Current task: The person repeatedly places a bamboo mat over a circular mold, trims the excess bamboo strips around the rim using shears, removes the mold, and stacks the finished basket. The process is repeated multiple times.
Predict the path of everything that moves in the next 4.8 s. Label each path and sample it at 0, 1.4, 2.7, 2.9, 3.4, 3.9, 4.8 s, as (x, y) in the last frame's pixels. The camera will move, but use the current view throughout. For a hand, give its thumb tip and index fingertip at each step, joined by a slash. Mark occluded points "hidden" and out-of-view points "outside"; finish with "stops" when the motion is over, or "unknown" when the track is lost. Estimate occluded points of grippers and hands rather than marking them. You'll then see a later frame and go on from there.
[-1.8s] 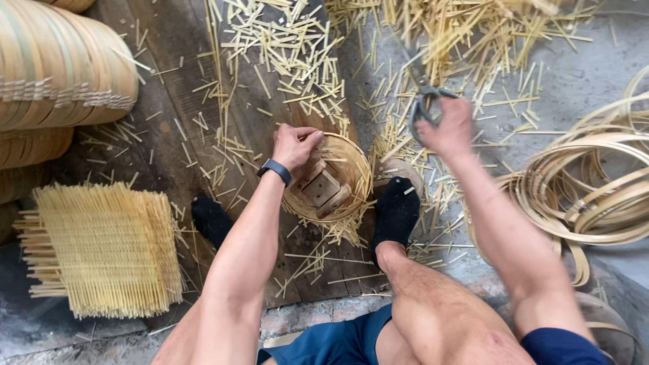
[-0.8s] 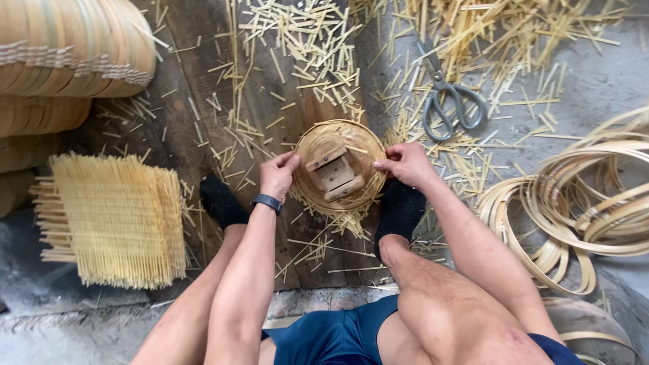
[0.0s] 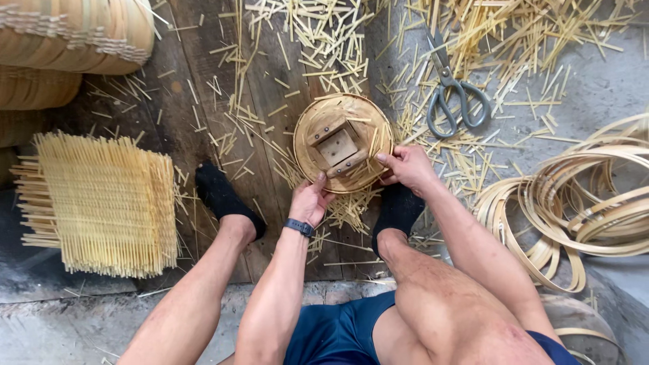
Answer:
round wooden mold with handle: (342, 144) (358, 143) (420, 139) (422, 137) (422, 139) (416, 146) (346, 139)
round shallow woven basket: (343, 142) (340, 134) (297, 149) (300, 149) (304, 149) (301, 158) hidden
left hand: (322, 174)/(325, 173) (320, 144)/(317, 126) (253, 157)/(260, 150) (260, 149)/(249, 145) (267, 125)/(263, 119) (279, 187)/(284, 188) (308, 137)/(299, 127)
right hand: (378, 157)/(376, 159) (351, 164)/(379, 132) (438, 154)/(436, 133) (439, 152)/(440, 128) (439, 154)/(441, 131) (432, 161)/(438, 138) (387, 146)/(371, 140)

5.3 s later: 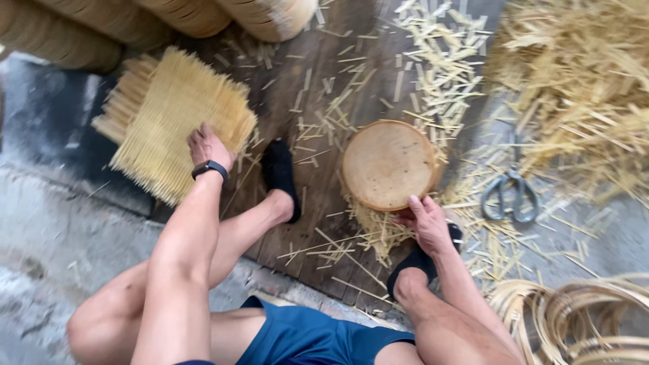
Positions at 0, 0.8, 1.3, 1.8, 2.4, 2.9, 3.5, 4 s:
square woven bamboo mat: (185, 127) (175, 132) (209, 124) (386, 156) (392, 164) (399, 169) (403, 172) (403, 172)
coiled bunch of bamboo hoops: (522, 322) (522, 322) (522, 322) (522, 322) (522, 322) (522, 322) (522, 322) (538, 328)
left hand: (231, 151)/(207, 126) (209, 154)/(199, 150) (228, 147)/(228, 132) (347, 196)/(369, 186) (343, 158)/(340, 149) (337, 160)/(329, 140) (314, 141)/(296, 124) (315, 146)/(304, 134)
right hand: (414, 197)/(405, 194) (425, 208)/(414, 206) (430, 211)/(419, 207) (470, 192)/(443, 182) (430, 186)/(434, 178) (535, 242)/(563, 239) (484, 360)/(526, 353) (474, 309)/(480, 305)

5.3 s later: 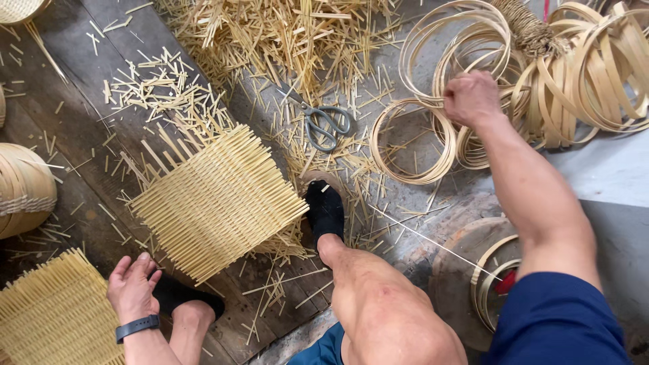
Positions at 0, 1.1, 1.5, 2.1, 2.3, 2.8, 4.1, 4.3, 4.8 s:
single thin bamboo hoop: (453, 53) (268, 340) (276, 358) (195, 268) (214, 272) (167, 242) (220, 207) (222, 205) (227, 211)
left hand: (145, 257)/(130, 258) (167, 294)/(216, 276) (106, 289)/(185, 311) (88, 282)/(118, 282) (108, 258)/(124, 277) (70, 261)/(94, 278) (183, 229)/(175, 231) (187, 228)/(179, 230) (189, 235)/(182, 236)
right hand: (453, 94)/(449, 98) (189, 321)/(185, 304) (187, 330)/(177, 330) (230, 185)/(232, 208) (223, 197)/(236, 217) (240, 188)/(251, 222) (258, 181)/(256, 175) (260, 180)/(258, 174) (266, 183)/(265, 176)

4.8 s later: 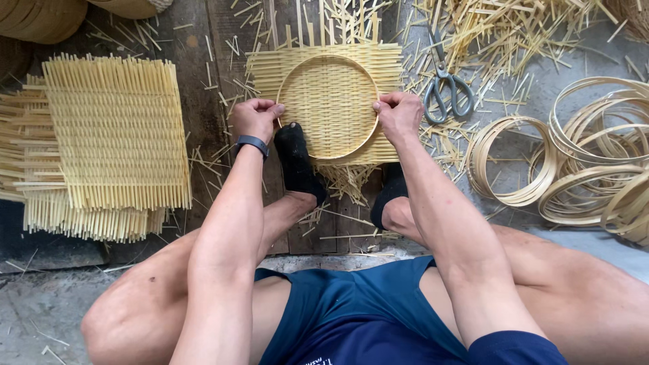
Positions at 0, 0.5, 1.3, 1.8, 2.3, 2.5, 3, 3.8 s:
square woven bamboo mat: (327, 103) (327, 103) (331, 72) (329, 64) (332, 56) (331, 50) (329, 55) (330, 72)
single thin bamboo hoop: (328, 107) (326, 112) (334, 104) (335, 97) (334, 93) (329, 90) (327, 96) (325, 102)
left hand: (282, 107)/(275, 105) (279, 111)/(271, 111) (322, 56)/(319, 48) (320, 50)/(319, 42) (318, 48)/(316, 38) (318, 46)/(319, 36) (321, 46)/(318, 55) (320, 46)/(313, 62)
right hand: (378, 104)/(380, 98) (376, 109)/(380, 101) (321, 152)/(306, 108) (314, 133)/(303, 106) (312, 130)/(302, 105) (304, 141)/(300, 104) (333, 43)/(332, 36) (342, 44)/(344, 67)

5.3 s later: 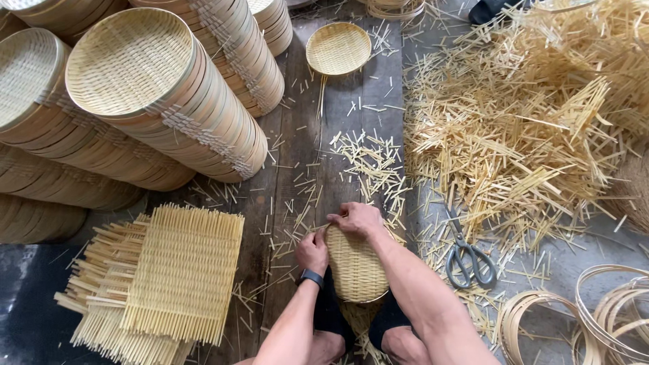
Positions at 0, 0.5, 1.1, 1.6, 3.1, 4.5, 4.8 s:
grey metal shears: (464, 249) (464, 249) (464, 249) (421, 251) (387, 264) (390, 255) (385, 249)
round wooden mold with handle: hidden hidden (353, 253) (335, 263) (345, 261) (351, 260) (354, 263)
square woven bamboo mat: (357, 262) (356, 260) (355, 253) (331, 260) (344, 258) (348, 255) (350, 259)
left hand: (322, 228)/(319, 235) (318, 233)/(303, 221) (335, 284)/(353, 273) (354, 272)/(311, 243) (348, 285)/(351, 240) (354, 284)/(343, 234) (353, 288)/(350, 234)
right hand: (326, 217)/(341, 214) (351, 213)/(358, 206) (468, 281)/(471, 281) (420, 277)/(439, 263) (404, 273)/(413, 268) (411, 258)/(418, 259) (404, 256)/(414, 254)

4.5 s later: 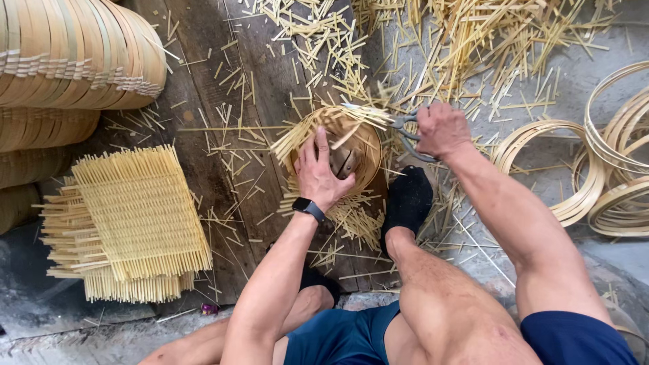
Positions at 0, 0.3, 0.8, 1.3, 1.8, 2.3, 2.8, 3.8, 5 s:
grey metal shears: (398, 126) (389, 121) (395, 126) (391, 124) (397, 127) (399, 123) (405, 125) (400, 130) (392, 141)
square woven bamboo mat: (335, 148) (338, 152) (335, 155) (332, 151) (337, 149) (335, 147) (336, 149) (332, 160) (336, 162)
left hand: (351, 176)/(319, 126) (351, 181)/(328, 124) (342, 191)/(344, 133) (344, 172)/(308, 126) (333, 179)/(337, 125) (349, 173)/(316, 121) (350, 173)/(311, 121) (325, 192)/(347, 139) (338, 196)/(352, 146)
right hand: (422, 124)/(430, 123) (411, 125)/(424, 119) (412, 121)/(424, 118) (415, 120)/(427, 118) (423, 130)/(431, 124) (417, 123)/(428, 120) (421, 124)/(431, 120) (420, 124)/(428, 121) (409, 146)/(420, 142)

